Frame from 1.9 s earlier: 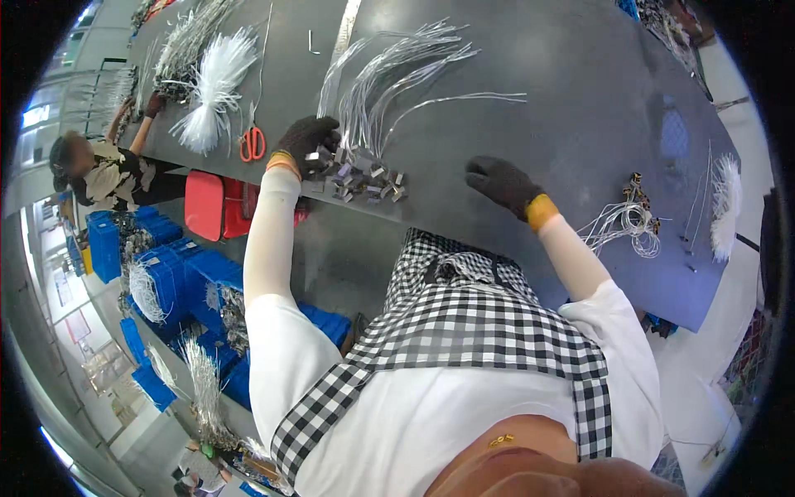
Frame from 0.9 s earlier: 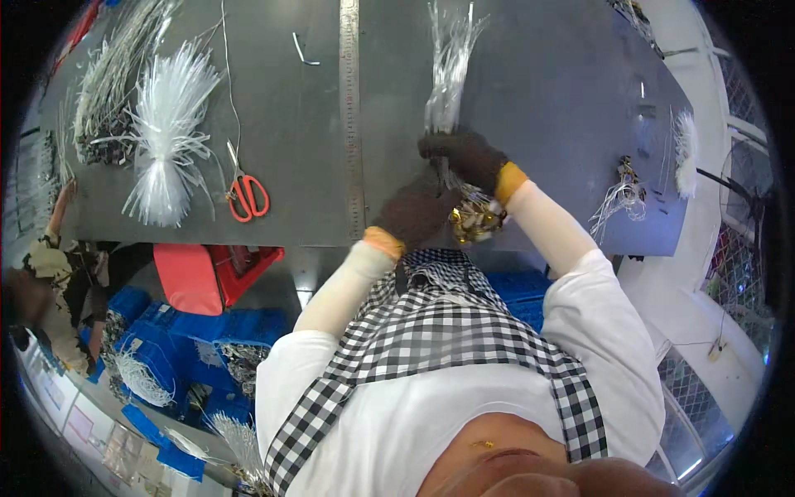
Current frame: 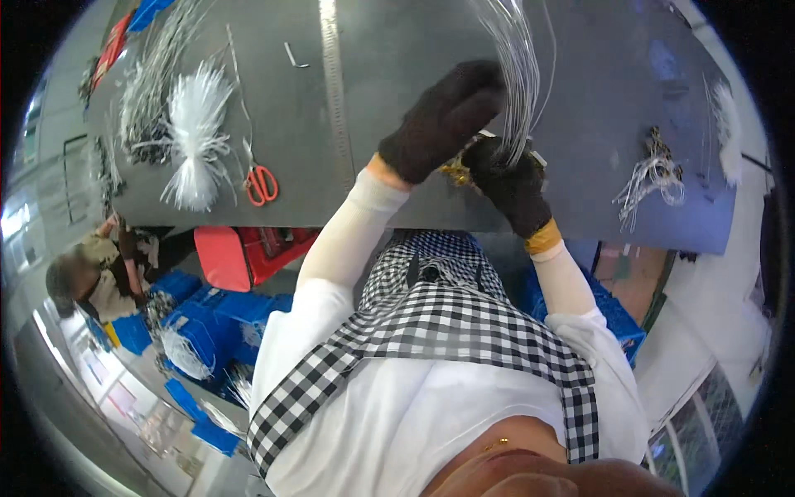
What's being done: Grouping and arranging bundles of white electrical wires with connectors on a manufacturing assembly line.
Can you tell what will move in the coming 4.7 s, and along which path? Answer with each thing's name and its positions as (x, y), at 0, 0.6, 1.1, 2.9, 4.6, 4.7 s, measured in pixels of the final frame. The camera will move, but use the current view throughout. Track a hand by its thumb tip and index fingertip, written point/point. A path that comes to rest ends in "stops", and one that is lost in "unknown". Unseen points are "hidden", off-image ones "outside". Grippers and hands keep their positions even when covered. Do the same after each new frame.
bundle of white wires with connectors: (512, 124) (491, 92) (410, 100) (547, 316) (396, 235) (415, 221)
long steel ruler: (332, 75) (305, 61) (307, 89) stops
left hand: (494, 113)/(503, 79) (317, 166)/(302, 152) (419, 97)/(425, 106) (433, 233)/(451, 201) (392, 301)/(406, 289) (408, 282)/(418, 260)
right hand: (470, 161)/(466, 149) (461, 124)/(463, 115) (411, 188)/(413, 152) (503, 327)/(498, 311) (399, 251)/(406, 228) (408, 292)/(415, 265)

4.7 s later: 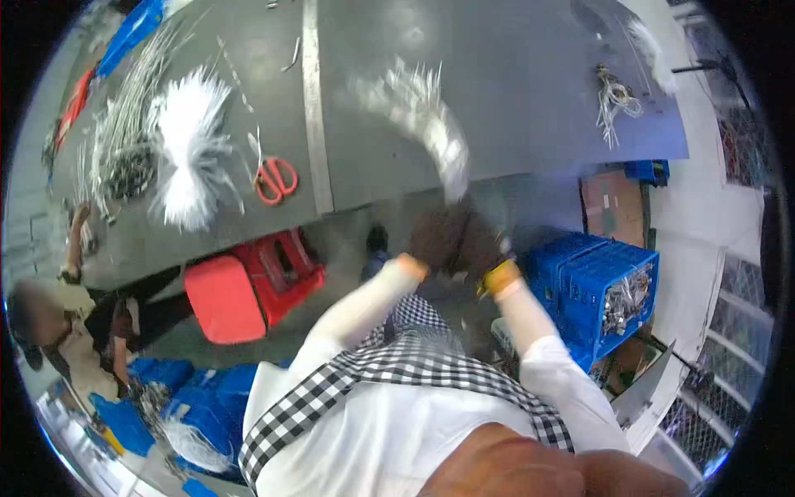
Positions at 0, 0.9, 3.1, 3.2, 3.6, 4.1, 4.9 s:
bundle of white wires with connectors: (453, 180) (439, 210) (425, 219) (418, 219) (432, 170) (516, 146) (436, 210)
left hand: (466, 241)/(470, 214) (444, 240)/(444, 242) (419, 237)/(412, 217) (432, 221)/(442, 221) (453, 153)/(455, 160) (521, 188)/(511, 153) (445, 188)/(444, 191)
right hand: (462, 262)/(458, 234) (439, 230)/(443, 218) (416, 227)/(405, 225) (429, 271)/(413, 272) (428, 236)/(421, 221) (476, 172)/(467, 159) (435, 207)/(436, 192)

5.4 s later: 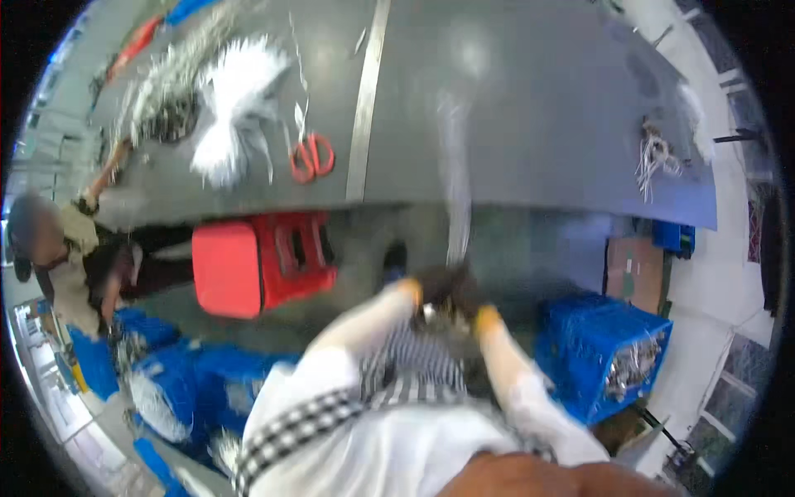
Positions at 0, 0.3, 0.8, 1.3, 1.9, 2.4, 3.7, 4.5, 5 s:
bundle of white wires with connectors: (457, 230) (462, 190) (565, 147) (565, 127) (454, 208) (446, 232) (449, 213) (453, 182) (503, 157)
left hand: (472, 235)/(467, 223) (459, 255)/(470, 246) (532, 189)/(530, 163) (527, 176)/(531, 158) (472, 198)/(485, 196) (461, 243)/(464, 222) (455, 244)/(457, 232) (472, 209)/(473, 195) (492, 213)/(502, 190)
right hand: (457, 239)/(457, 219) (445, 261)/(433, 245) (502, 197)/(495, 175) (506, 162)/(498, 138) (473, 260)/(462, 242) (447, 281)/(448, 269) (452, 231)/(443, 223) (454, 216)/(455, 189) (459, 205)/(459, 177)

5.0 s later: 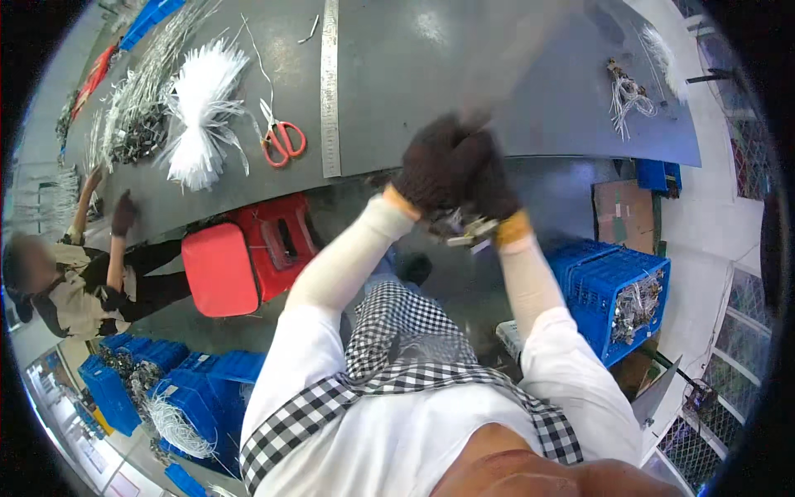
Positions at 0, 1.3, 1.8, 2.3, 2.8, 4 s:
bundle of white wires with connectors: (484, 118) (466, 138) (439, 179) (446, 174) (445, 177) (440, 189)
left hand: (479, 169)/(486, 146) (481, 177)/(480, 162) (438, 215)/(432, 199) (453, 182)/(453, 178) (456, 214)/(455, 209) (453, 204)/(467, 199)
right hand: (447, 168)/(445, 142) (457, 204)/(465, 189) (441, 164)/(448, 150) (435, 211)/(437, 200) (440, 217)/(429, 207) (460, 247)/(442, 243)

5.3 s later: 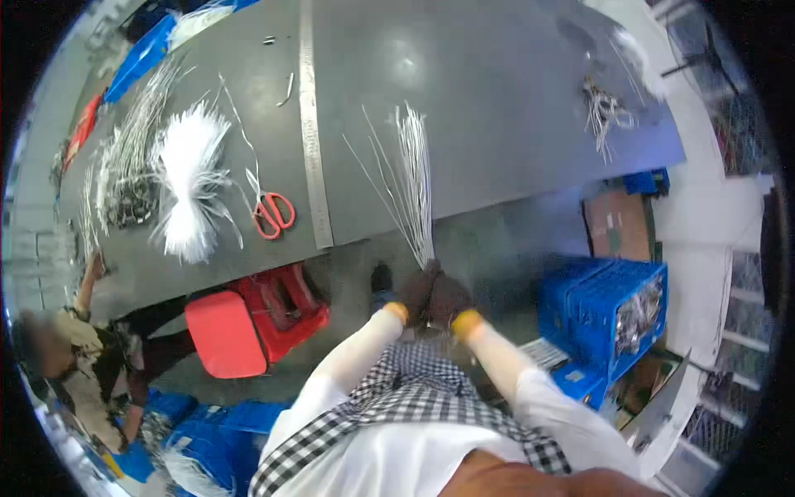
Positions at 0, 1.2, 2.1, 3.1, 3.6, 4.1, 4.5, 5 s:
bundle of white wires with connectors: (422, 236) (415, 172) (387, 222) (444, 223) (423, 238) (424, 258) (542, 227) (654, 164)
left hand: (435, 225)/(423, 215) (406, 223)/(413, 214) (407, 265)/(414, 263) (466, 225)/(472, 207) (386, 289)/(404, 299) (436, 275)/(455, 293) (510, 279)/(526, 265) (536, 150)/(533, 150)
right hand: (435, 233)/(438, 215) (410, 245)/(408, 225) (403, 275)/(401, 270) (440, 273)/(437, 259) (445, 281)/(446, 291) (452, 299)/(451, 295) (532, 278)/(533, 267) (642, 185)/(640, 190)

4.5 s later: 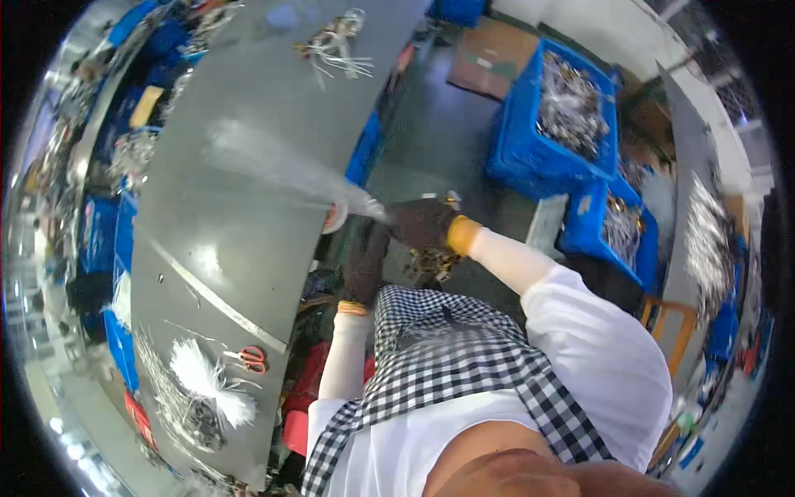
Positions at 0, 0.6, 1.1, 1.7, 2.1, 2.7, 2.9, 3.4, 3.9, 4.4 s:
bundle of white wires with connectors: (360, 201) (402, 25) outside outside stops
left hand: (382, 254)/(383, 233) (314, 158)/(318, 155) (317, 94)/(318, 95) (313, 61)/(318, 67) (324, 29)/(325, 33) (346, 2)/(335, 6) outside outside outside outside
right hand: (397, 235)/(396, 223) (415, 50)/(424, 51) outside outside outside outside outside outside outside outside

